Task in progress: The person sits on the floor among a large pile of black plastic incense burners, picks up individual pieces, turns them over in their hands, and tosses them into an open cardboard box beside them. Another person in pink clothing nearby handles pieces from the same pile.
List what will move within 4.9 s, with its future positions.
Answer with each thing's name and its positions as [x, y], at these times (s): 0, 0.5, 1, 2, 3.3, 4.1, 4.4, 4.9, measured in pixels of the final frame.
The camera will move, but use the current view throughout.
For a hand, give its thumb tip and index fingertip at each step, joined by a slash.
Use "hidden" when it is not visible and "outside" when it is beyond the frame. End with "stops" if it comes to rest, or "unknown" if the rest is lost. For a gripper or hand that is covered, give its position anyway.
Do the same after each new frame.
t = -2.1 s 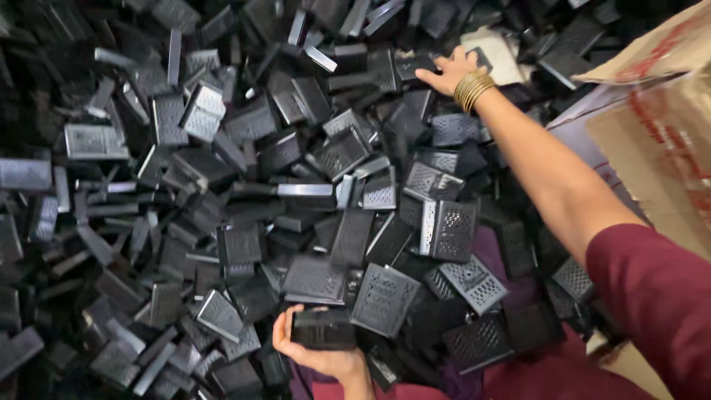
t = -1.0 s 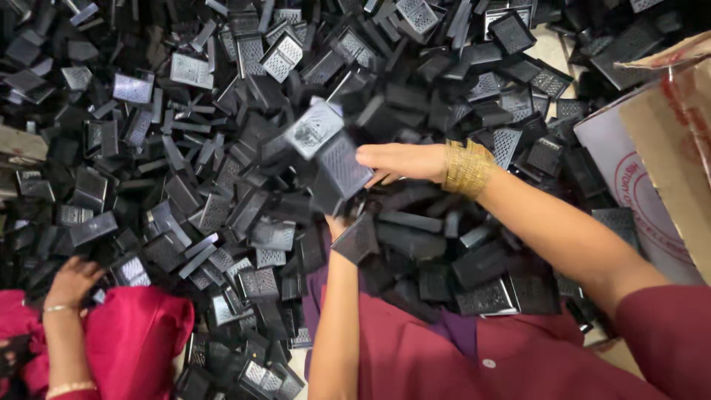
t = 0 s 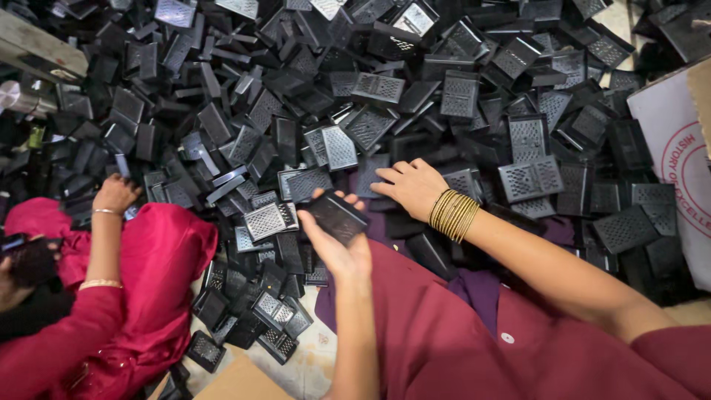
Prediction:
black plastic burner half: [337, 217] [413, 208] [420, 209] [403, 209] [396, 221] hidden hidden hidden
black perforated burner half: hidden [447, 173] [431, 191] [420, 210] [400, 218] hidden hidden hidden
left hand: [299, 209]/[319, 187] [382, 190]/[398, 169] [395, 197]/[405, 166] [386, 201]/[398, 170] [343, 196]/[380, 216] [308, 205]/[281, 182] [314, 209]/[279, 196] [322, 208]/[294, 189]
right hand: [397, 195]/[376, 185] [454, 178]/[445, 149] [432, 220]/[434, 165] [420, 239]/[415, 180] [418, 234]/[413, 215] [574, 147]/[577, 127] [471, 208]/[451, 174] [325, 176]/[323, 173]

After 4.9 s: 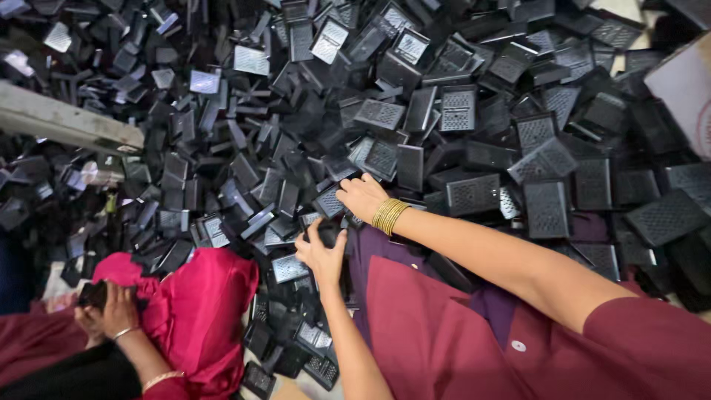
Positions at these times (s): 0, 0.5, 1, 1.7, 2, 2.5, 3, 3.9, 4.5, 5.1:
black plastic burner half: hidden hidden hidden [354, 226] [338, 244] [384, 223] [422, 210] [424, 220] [418, 223] [422, 234]
black perforated burner half: hidden hidden hidden hidden [405, 253] [425, 239] [436, 212] [436, 219] [421, 219] [423, 230]
left hand: [348, 232]/[319, 218] [423, 235]/[400, 197] [382, 168]/[362, 161] [319, 236]/[337, 202] [322, 247]/[327, 213] [395, 221]/[375, 200] [390, 214]/[402, 182] [402, 217]/[407, 182] [401, 211]/[397, 194] [364, 228]/[383, 225]
right hand: [346, 201]/[344, 199] [442, 192]/[434, 178] [497, 184]/[488, 173] [449, 236]/[437, 219] [422, 246]/[417, 236] [428, 265]/[416, 201] [434, 241]/[432, 181] [435, 249]/[424, 188] [442, 233]/[435, 208] [446, 239]/[439, 219]

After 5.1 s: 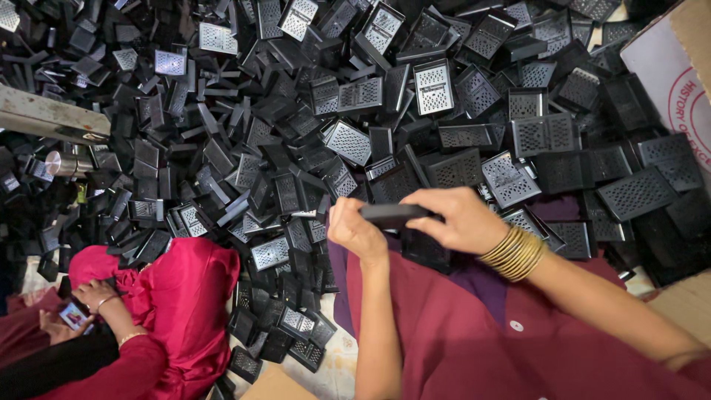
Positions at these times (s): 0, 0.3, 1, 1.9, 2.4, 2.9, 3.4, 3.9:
black plastic burner half: hidden hidden [319, 199] [363, 212] [371, 176] [379, 195] [383, 199] [388, 196]
black perforated burner half: hidden hidden hidden [368, 188] [383, 181] [390, 196] [393, 197] [398, 194]
left hand: [334, 213]/[357, 208] [285, 227]/[295, 206] [304, 213]/[306, 207] [332, 186]/[338, 162] [369, 127]/[372, 104] [354, 180]/[356, 151] [357, 192]/[362, 160] [370, 201]/[375, 164]
right hand: [417, 221]/[411, 201] [639, 105]/[616, 71] [392, 151]/[386, 143] [384, 188]/[385, 175] [399, 196]/[378, 164] [394, 224]/[386, 173] [394, 227]/[386, 173] [395, 220]/[386, 168]

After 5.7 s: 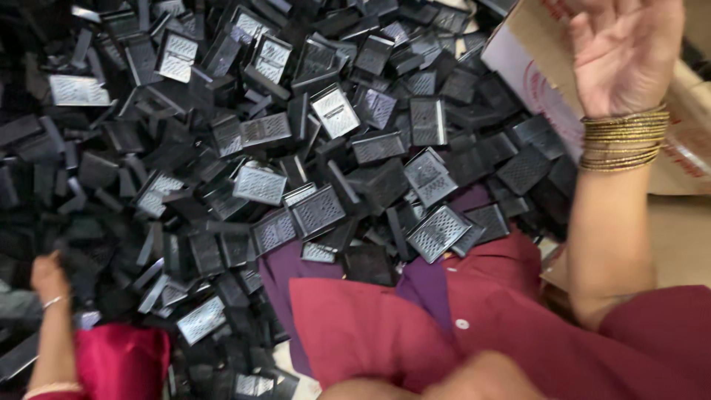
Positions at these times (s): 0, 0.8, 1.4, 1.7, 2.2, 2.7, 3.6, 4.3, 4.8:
black perforated burner half: hidden hidden [391, 139] [400, 140] [405, 134] [378, 141] [339, 184] [343, 194] [348, 197]
left hand: [76, 230]/[69, 227] [318, 274]/[307, 249] [321, 227]/[302, 193] [300, 199]/[276, 174] [265, 175]/[227, 162] [281, 153]/[267, 112] [290, 194]/[298, 156] [309, 191]/[317, 159] [321, 191]/[318, 160]
right hand: outside [426, 68]/[430, 58] [394, 168]/[408, 139] [407, 164]/[412, 134] [412, 159]/[412, 122] [387, 168]/[382, 130] [347, 212]/[333, 146] [350, 221]/[330, 159] [349, 223]/[330, 168]

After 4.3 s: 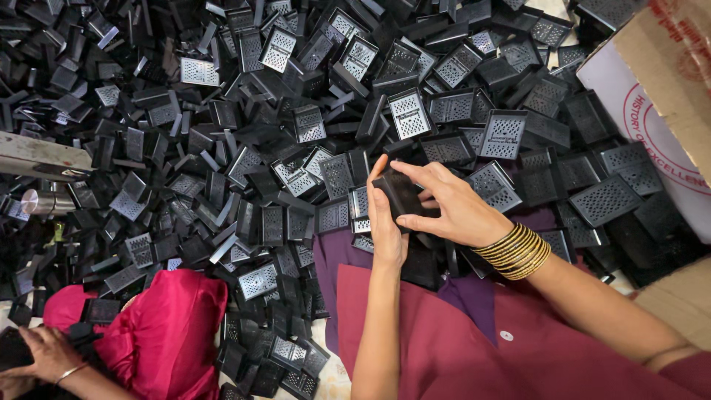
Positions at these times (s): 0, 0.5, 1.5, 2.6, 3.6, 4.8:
left hand: [371, 189]/[383, 160] [382, 190]/[384, 161] [388, 196]/[386, 174] [357, 197]/[389, 159] [340, 198]/[324, 180] [291, 234]/[285, 208]
right hand: [404, 224]/[396, 162] [403, 225]/[395, 170] [407, 215]/[402, 190] [418, 207]/[398, 208] [453, 183]/[440, 158] [357, 157]/[351, 139]

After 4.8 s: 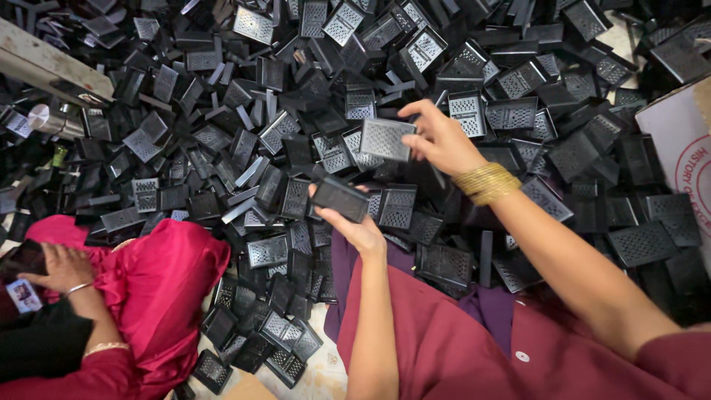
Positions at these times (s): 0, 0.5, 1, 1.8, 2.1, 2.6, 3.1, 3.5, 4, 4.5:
black plastic burner half: [340, 200] [384, 191] [408, 187] [418, 188] [413, 205] [396, 230] outside hidden hidden hidden
black perforated burner half: [387, 139] [402, 181] [417, 187] [428, 188] [417, 201] [399, 227] outside hidden hidden hidden
black plastic burner half: hidden hidden hidden hidden [504, 158] [504, 158] [504, 158] [491, 160] [385, 207] [394, 203]
black perforated burner half: [467, 114] [467, 114] [467, 114] [467, 114] [467, 114] [467, 114] [467, 114] [467, 114] [467, 114] [447, 110]
left hand: [320, 212]/[315, 185] [369, 191]/[366, 164] [391, 188]/[389, 161] [393, 191]/[396, 166] [400, 188]/[397, 190] [341, 206]/[371, 227] [342, 211]/[366, 190] [357, 201]/[368, 188] [352, 201]/[350, 175] [365, 195]/[366, 175]
right hand: [404, 149]/[403, 130] [413, 214]/[419, 177] [415, 219]/[416, 155] [423, 221]/[431, 151] [430, 225]/[430, 176] [426, 244]/[423, 223] [655, 144]/[628, 134] [499, 176]/[502, 164] [434, 157]/[419, 143] [454, 128]/[454, 112]

